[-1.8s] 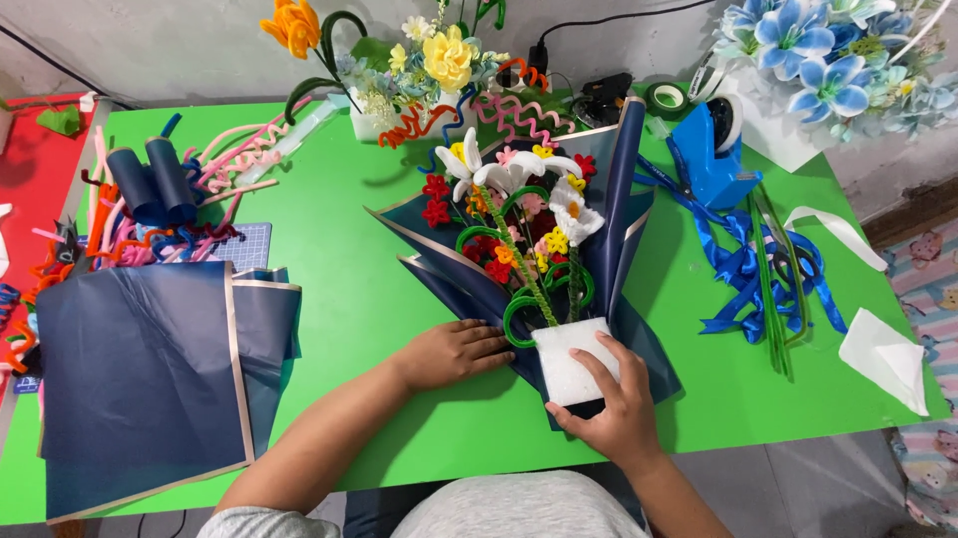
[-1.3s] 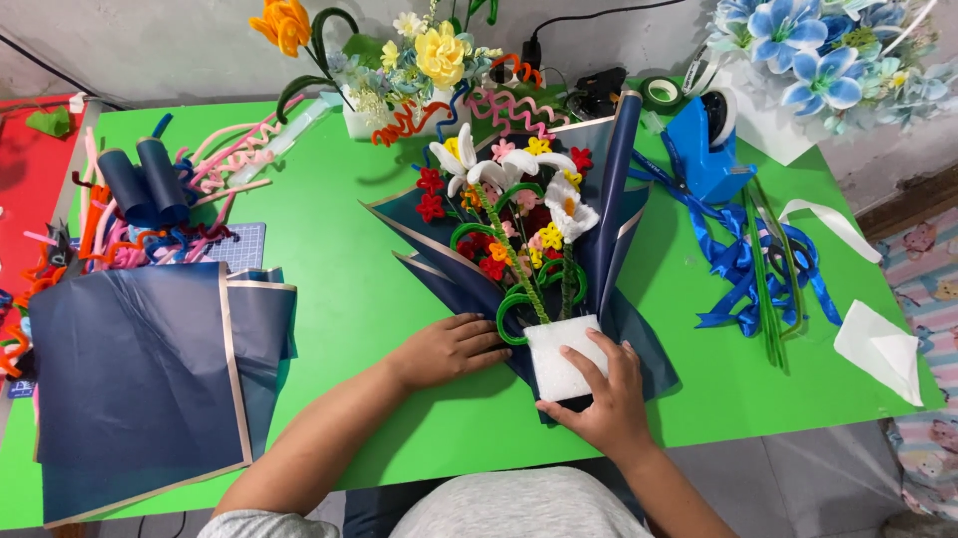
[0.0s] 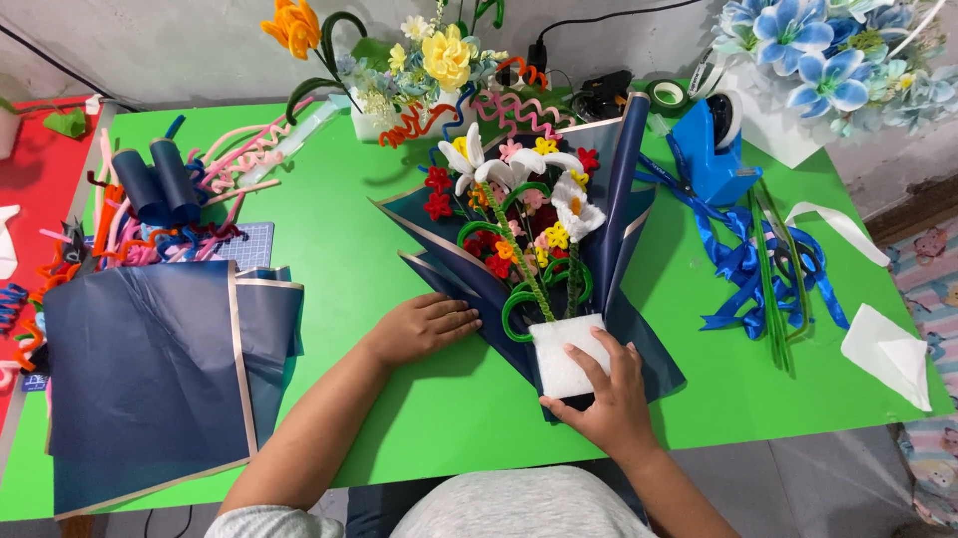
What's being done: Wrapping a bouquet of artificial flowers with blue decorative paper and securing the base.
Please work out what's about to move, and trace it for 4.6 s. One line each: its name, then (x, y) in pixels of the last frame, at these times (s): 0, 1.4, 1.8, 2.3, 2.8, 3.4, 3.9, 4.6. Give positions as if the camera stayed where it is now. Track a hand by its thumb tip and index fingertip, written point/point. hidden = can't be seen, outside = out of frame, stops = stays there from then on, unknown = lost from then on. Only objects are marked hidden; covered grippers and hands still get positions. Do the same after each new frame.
left hand: (457, 330)/(479, 321) (506, 376)/(528, 369) (505, 366)/(524, 360) (505, 367)/(524, 363) (518, 369)/(524, 363) (519, 356)/(526, 349) (514, 350)/(530, 346) (506, 343)/(535, 343)
right hand: (545, 400)/(566, 348) (543, 398)/(566, 346) (544, 397)/(565, 348) (543, 391)/(565, 348) (529, 391)/(564, 351) (532, 364)/(560, 354) stops

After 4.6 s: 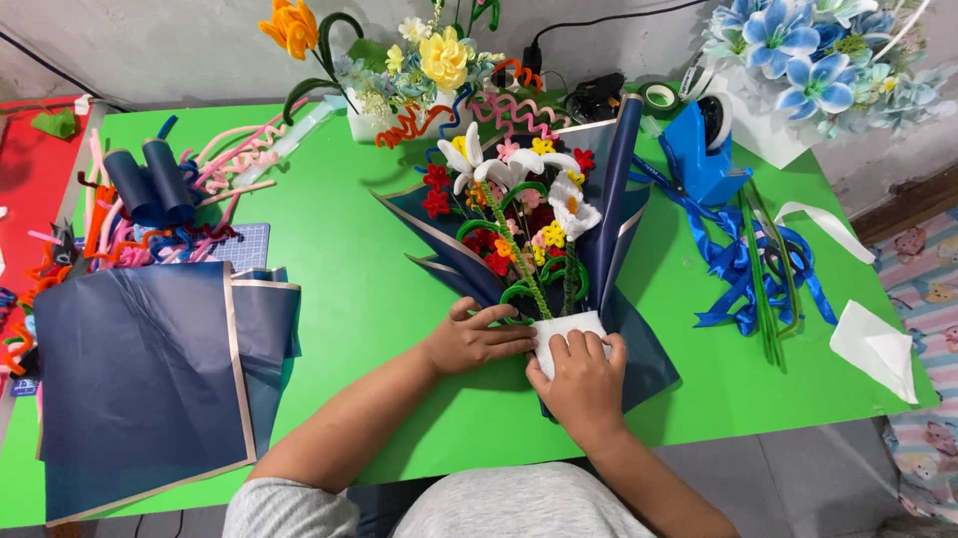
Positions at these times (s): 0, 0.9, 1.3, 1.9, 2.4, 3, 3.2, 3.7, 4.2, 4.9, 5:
left hand: (508, 342)/(536, 342) (515, 334)/(541, 332) (516, 331)/(538, 330) (520, 335)/(522, 330) (524, 328)/(537, 331) (520, 315)/(530, 328) (522, 313)/(533, 326) (523, 316)/(536, 327) (522, 314)/(532, 325) stops
right hand: (536, 360)/(558, 354) (534, 355)/(558, 354) (535, 353)/(558, 354) (535, 353)/(557, 353) (533, 350)/(557, 353) (651, 277)/(655, 272) (760, 165)/(760, 163) (727, 141)/(739, 136) (739, 171)/(757, 162) (711, 191)/(740, 158) (649, 234)/(663, 198)

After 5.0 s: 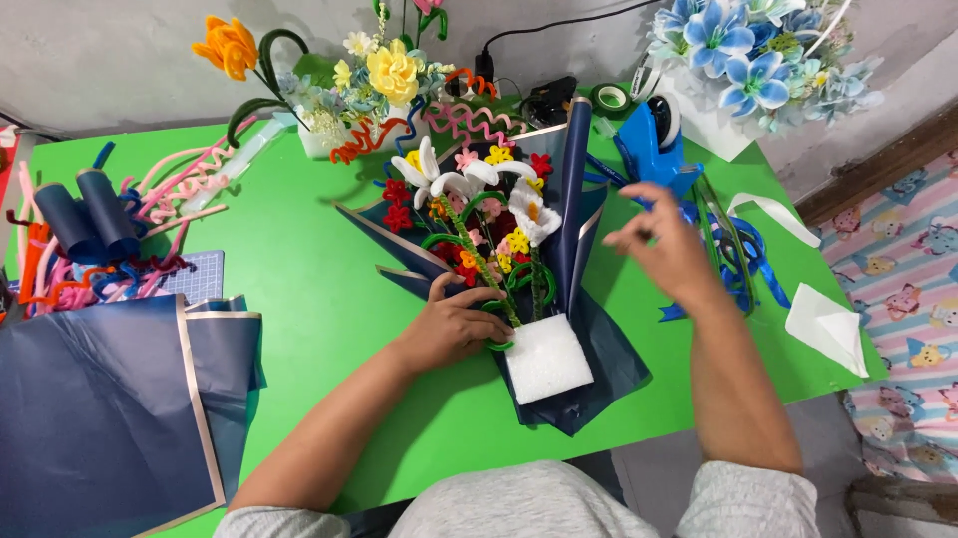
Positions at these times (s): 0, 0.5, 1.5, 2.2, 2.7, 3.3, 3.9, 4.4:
left hand: (488, 327)/(501, 340) (495, 334)/(493, 337) (496, 334)/(486, 344) (492, 340)/(498, 342) (486, 339)/(500, 339) (498, 332)/(496, 342) (503, 337)/(491, 343) (514, 332)/(497, 339)
right hand: (613, 238)/(623, 202) (489, 370)/(475, 313) (501, 355)/(481, 289) (510, 356)/(485, 284) (511, 352)/(488, 282) (516, 352)/(491, 279) (521, 342)/(495, 280) (531, 342)/(508, 280)

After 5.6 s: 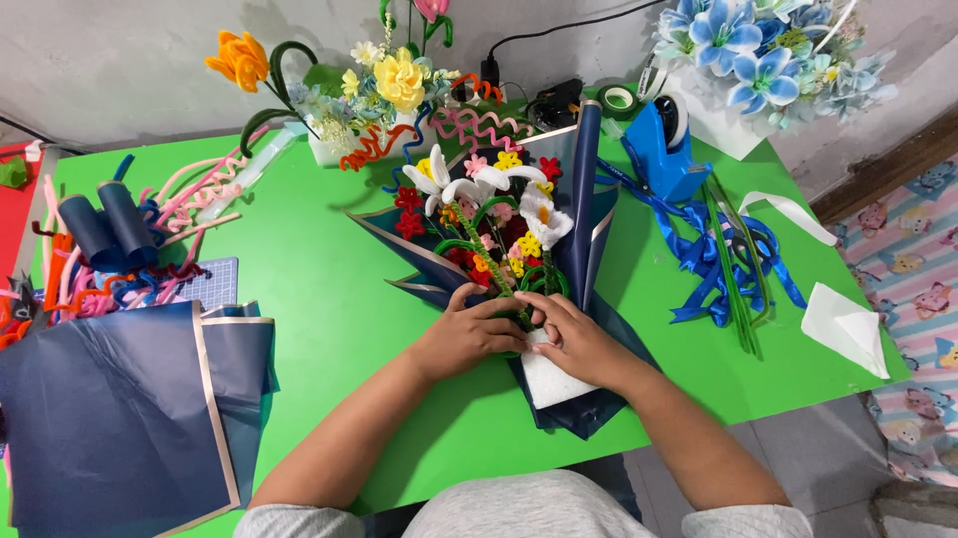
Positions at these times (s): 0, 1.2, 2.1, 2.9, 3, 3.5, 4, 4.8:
left hand: (508, 325)/(527, 338) (499, 344)/(529, 347) (500, 348)/(525, 347) (504, 347)/(525, 349) (504, 346)/(525, 349) (517, 349)/(524, 351) (530, 371)/(523, 355) (495, 409)/(488, 373)
right hand: (538, 347)/(521, 294) (551, 361)/(549, 345) (543, 367)/(541, 347) (545, 363)/(543, 350) (546, 363)/(543, 351) (546, 363)/(545, 350) (547, 362)/(549, 354) (591, 352)/(586, 330)

